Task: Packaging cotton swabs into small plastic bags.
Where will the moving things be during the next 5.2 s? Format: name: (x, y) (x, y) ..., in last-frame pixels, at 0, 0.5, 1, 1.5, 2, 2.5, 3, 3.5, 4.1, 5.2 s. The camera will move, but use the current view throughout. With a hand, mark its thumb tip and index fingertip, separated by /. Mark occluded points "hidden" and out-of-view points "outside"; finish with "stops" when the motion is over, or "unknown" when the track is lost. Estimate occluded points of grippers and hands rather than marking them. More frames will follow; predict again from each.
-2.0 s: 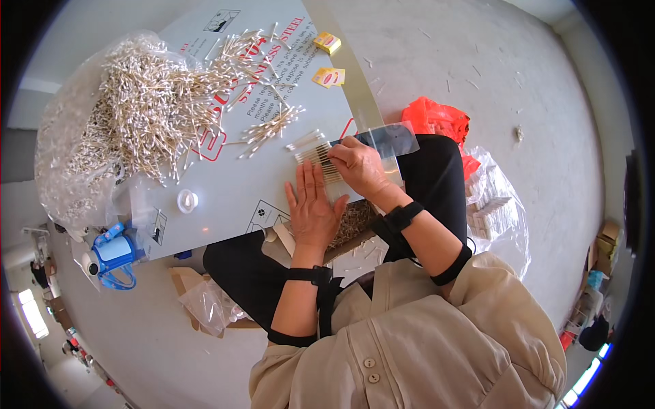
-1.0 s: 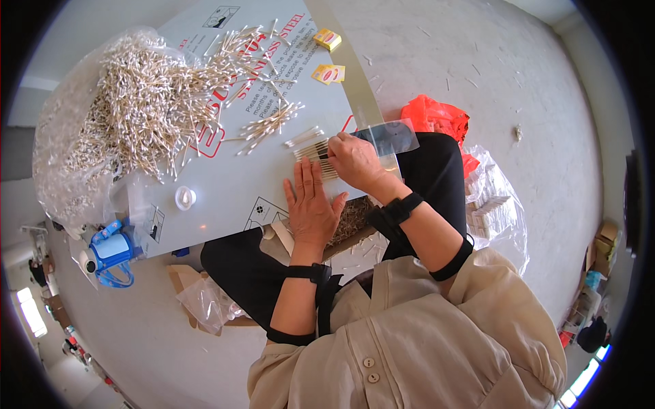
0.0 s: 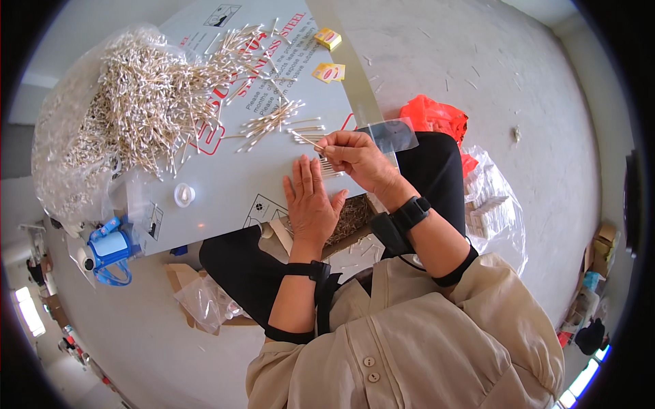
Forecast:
right hand: (325, 149)/(318, 148) (328, 145)/(320, 144) (340, 155)/(337, 158) (346, 191)/(352, 189) (334, 167)/(337, 167) (330, 158)/(333, 158) (323, 151)/(323, 149) (329, 157)/(329, 154) (331, 151)/(330, 151) (344, 175)/(344, 170)

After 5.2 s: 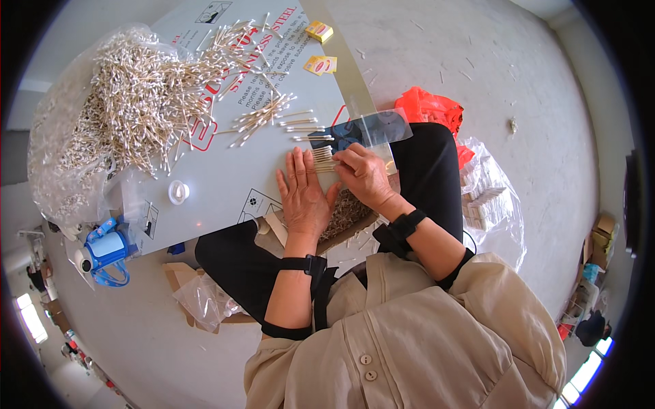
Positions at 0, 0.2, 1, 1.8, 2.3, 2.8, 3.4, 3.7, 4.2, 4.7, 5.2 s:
row of cotton swabs: (321, 160) (321, 159) (321, 160) (321, 161) (321, 160) (320, 161) (318, 160) (316, 160) (318, 159) (322, 156) (334, 140)
right hand: (338, 167)/(338, 162) (338, 167)/(337, 160) (336, 165)/(334, 153) (326, 133)/(326, 129) (326, 140)/(327, 140) (332, 148)/(329, 146) (342, 139)/(337, 128) (335, 144)/(332, 127) (340, 138)/(333, 125) (337, 139)/(333, 123) (349, 116)/(342, 104)

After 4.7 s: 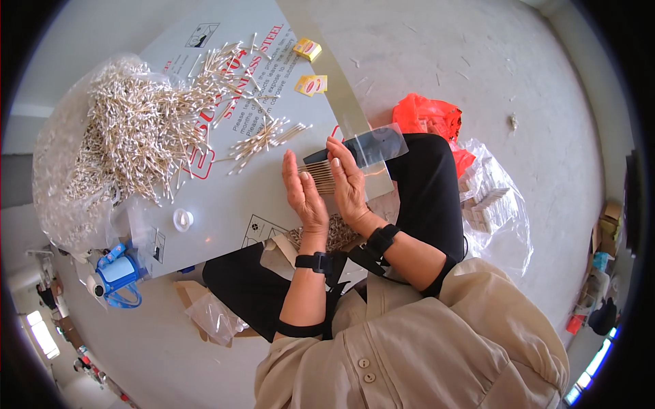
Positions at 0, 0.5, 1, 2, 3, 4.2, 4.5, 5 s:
row of cotton swabs: (319, 178) (330, 161) (335, 163) (338, 157) (341, 152) (362, 150) stops
dark flat guide strip: (356, 150) (356, 150) (356, 150) (369, 148) (353, 150) (356, 155) stops
left hand: (305, 172)/(291, 152) (318, 159)/(302, 140) (346, 181)/(321, 148) (349, 177)/(324, 146) (356, 171)/(325, 143) (370, 164)/(343, 135) (335, 150)/(315, 129) (343, 145)/(325, 125)
right hand: (333, 160)/(328, 143) (344, 136)/(336, 124) (347, 175)/(334, 150) (354, 158)/(353, 157) (361, 147)/(365, 143) (377, 132)/(381, 134) (387, 132)/(383, 135) (369, 137)/(367, 139)

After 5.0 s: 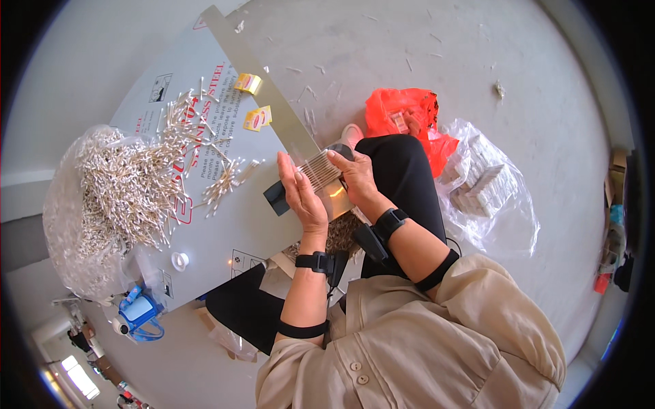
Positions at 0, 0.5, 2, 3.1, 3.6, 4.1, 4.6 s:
yellow paper label: (254, 121) (254, 121) (235, 140) (301, 186) (309, 184) (303, 183) (313, 179)
left hand: (295, 173)/(279, 154) (309, 179)/(285, 156) (243, 142)/(230, 132) (292, 182)/(291, 189) (296, 181)/(295, 186) (291, 181)/(289, 186) (300, 175)/(295, 177)
right hand: (327, 153)/(326, 155) (330, 153)/(328, 155) (325, 163)/(327, 161) stops

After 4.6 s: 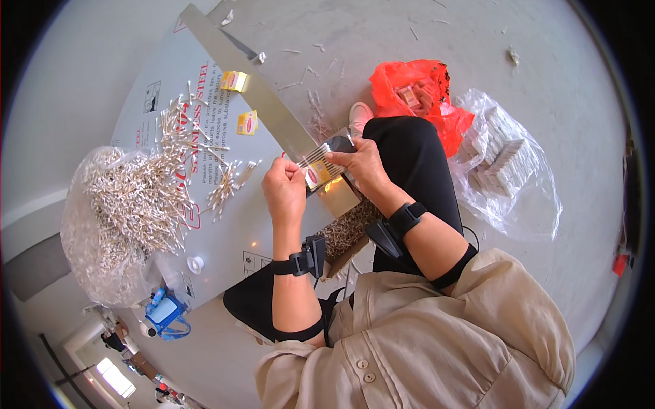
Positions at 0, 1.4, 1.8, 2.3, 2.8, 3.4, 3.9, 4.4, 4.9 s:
small bunch of cotton swabs: hidden hidden hidden hidden (248, 173) (260, 183) (276, 213) (276, 217) (271, 212)
left hand: (303, 168)/(298, 171) (305, 175)/(304, 178) (331, 186)/(285, 169) (339, 182)/(289, 167) (249, 205)/(238, 198) (258, 199)/(226, 189) (251, 211)/(230, 203) (248, 203)/(235, 200) (259, 209)/(253, 207)
right hand: (324, 156)/(329, 151) (327, 152)/(330, 151) (330, 144)/(330, 151) (330, 142)/(330, 148) (334, 147)/(336, 138) (272, 178)/(268, 176) (293, 207)/(288, 206) (271, 184)/(265, 171) (267, 173)/(268, 171)

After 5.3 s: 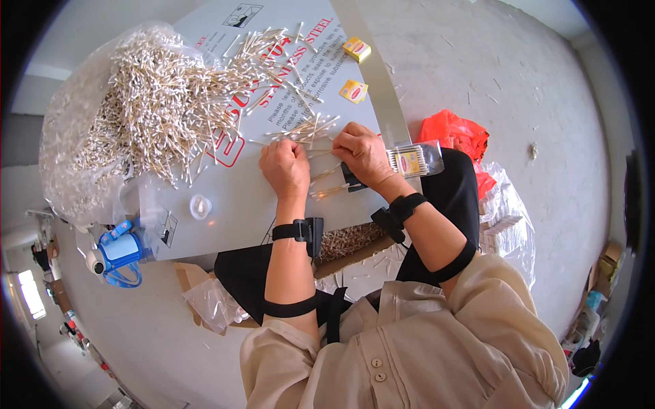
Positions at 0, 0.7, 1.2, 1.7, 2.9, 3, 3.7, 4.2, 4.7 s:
left hand: (297, 147)/(294, 149) (331, 230)/(332, 227) (318, 190)/(314, 178) (342, 194)/(318, 160) (324, 183)/(308, 156) (300, 176)/(283, 155) (311, 163)/(306, 148) (307, 156)/(310, 154) (306, 159)/(309, 157)
right hand: (337, 152)/(341, 149) (332, 153)/(336, 151) (332, 167)/(334, 166) (341, 166)/(337, 158) (355, 189)/(354, 172) (352, 185)/(354, 162) (344, 147)/(340, 131) (345, 148)/(339, 138) (342, 149)/(338, 142)

